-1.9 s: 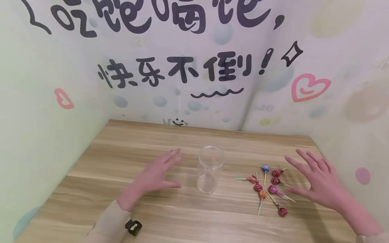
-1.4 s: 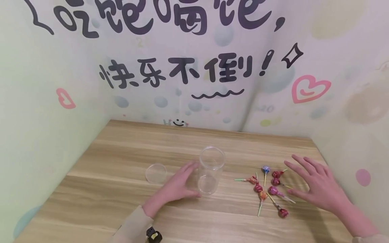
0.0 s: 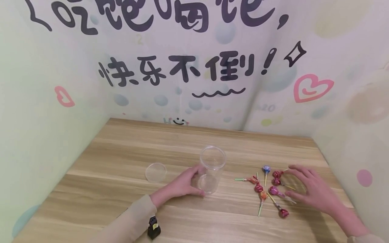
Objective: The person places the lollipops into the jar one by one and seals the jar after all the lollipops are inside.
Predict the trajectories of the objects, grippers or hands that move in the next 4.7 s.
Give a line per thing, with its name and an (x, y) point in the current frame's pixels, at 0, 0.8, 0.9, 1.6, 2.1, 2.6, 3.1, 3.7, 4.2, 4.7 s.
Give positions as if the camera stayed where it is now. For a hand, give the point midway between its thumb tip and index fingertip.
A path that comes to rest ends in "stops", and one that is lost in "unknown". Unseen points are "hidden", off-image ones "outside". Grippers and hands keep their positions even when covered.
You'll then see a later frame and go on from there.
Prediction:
dark red lollipop: (277, 182) (277, 182) (276, 182) (275, 182) (274, 174) (250, 154) (228, 146) (210, 158) (208, 164) (207, 164)
right hand: (283, 182) (282, 185) (282, 186) (282, 185) (280, 174) (257, 155) (236, 145) (219, 152) (215, 159) (215, 159)

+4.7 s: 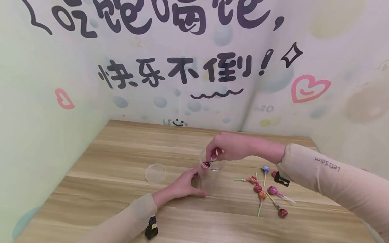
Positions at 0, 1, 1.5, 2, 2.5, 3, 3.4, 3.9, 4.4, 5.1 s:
dark red lollipop: (206, 165) (202, 181) stops
red lollipop: (274, 174) (274, 174) (274, 174) (274, 174) (274, 174) (274, 174) (276, 172) (274, 159) (264, 145) (226, 144)
right hand: (213, 159) (217, 147) (249, 142) (271, 152) (278, 166) (279, 175) (279, 174) (279, 160) (269, 147) (232, 145)

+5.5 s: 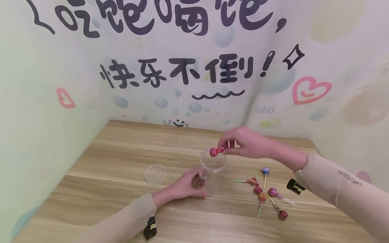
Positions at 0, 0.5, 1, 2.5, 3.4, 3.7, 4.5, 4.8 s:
red lollipop: (214, 152) (205, 159) (206, 164) (212, 189) stops
right hand: (219, 152) (212, 158) (211, 161) (218, 151) (265, 157) (275, 169) (279, 192) (278, 194)

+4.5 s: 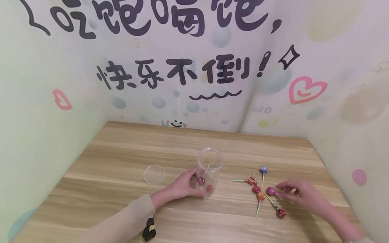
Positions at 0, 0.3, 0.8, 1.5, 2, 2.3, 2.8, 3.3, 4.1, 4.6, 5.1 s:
pink lollipop: (270, 191) (270, 191) (271, 191) (268, 179) (252, 164) (238, 155) (221, 147) (208, 159) (205, 167) stops
right hand: (277, 191) (276, 193) (276, 195) (274, 181) (258, 165) (244, 155) (228, 145) (215, 154) (210, 162) stops

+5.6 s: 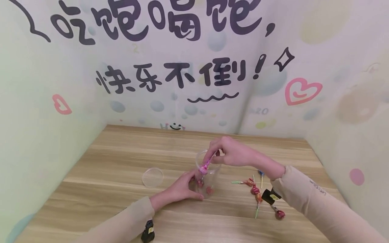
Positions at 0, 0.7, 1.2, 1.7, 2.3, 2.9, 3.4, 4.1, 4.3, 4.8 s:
pink lollipop: (204, 169) (202, 189) stops
blue lollipop: (261, 173) (261, 173) (261, 173) (261, 173) (261, 173) (262, 170) (260, 168) (260, 168) (259, 168) (255, 162)
right hand: (207, 161) (210, 153) (234, 150) (253, 161) (261, 176) (264, 177) (264, 174) (265, 173) (264, 172) (260, 164)

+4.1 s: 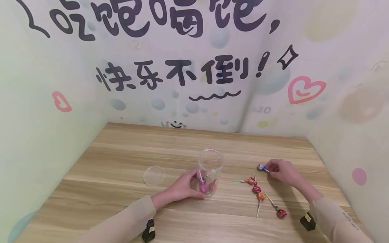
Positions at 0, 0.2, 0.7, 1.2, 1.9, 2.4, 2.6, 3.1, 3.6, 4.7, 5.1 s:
blue lollipop: (261, 167) (261, 168) (257, 161) (240, 150) (215, 154) (206, 162) (206, 163) (207, 168) (212, 189) stops
right hand: (267, 172) (265, 171) (262, 163) (246, 151) (222, 152) (213, 158) (213, 159) (211, 162) (209, 160) (232, 155) (241, 164)

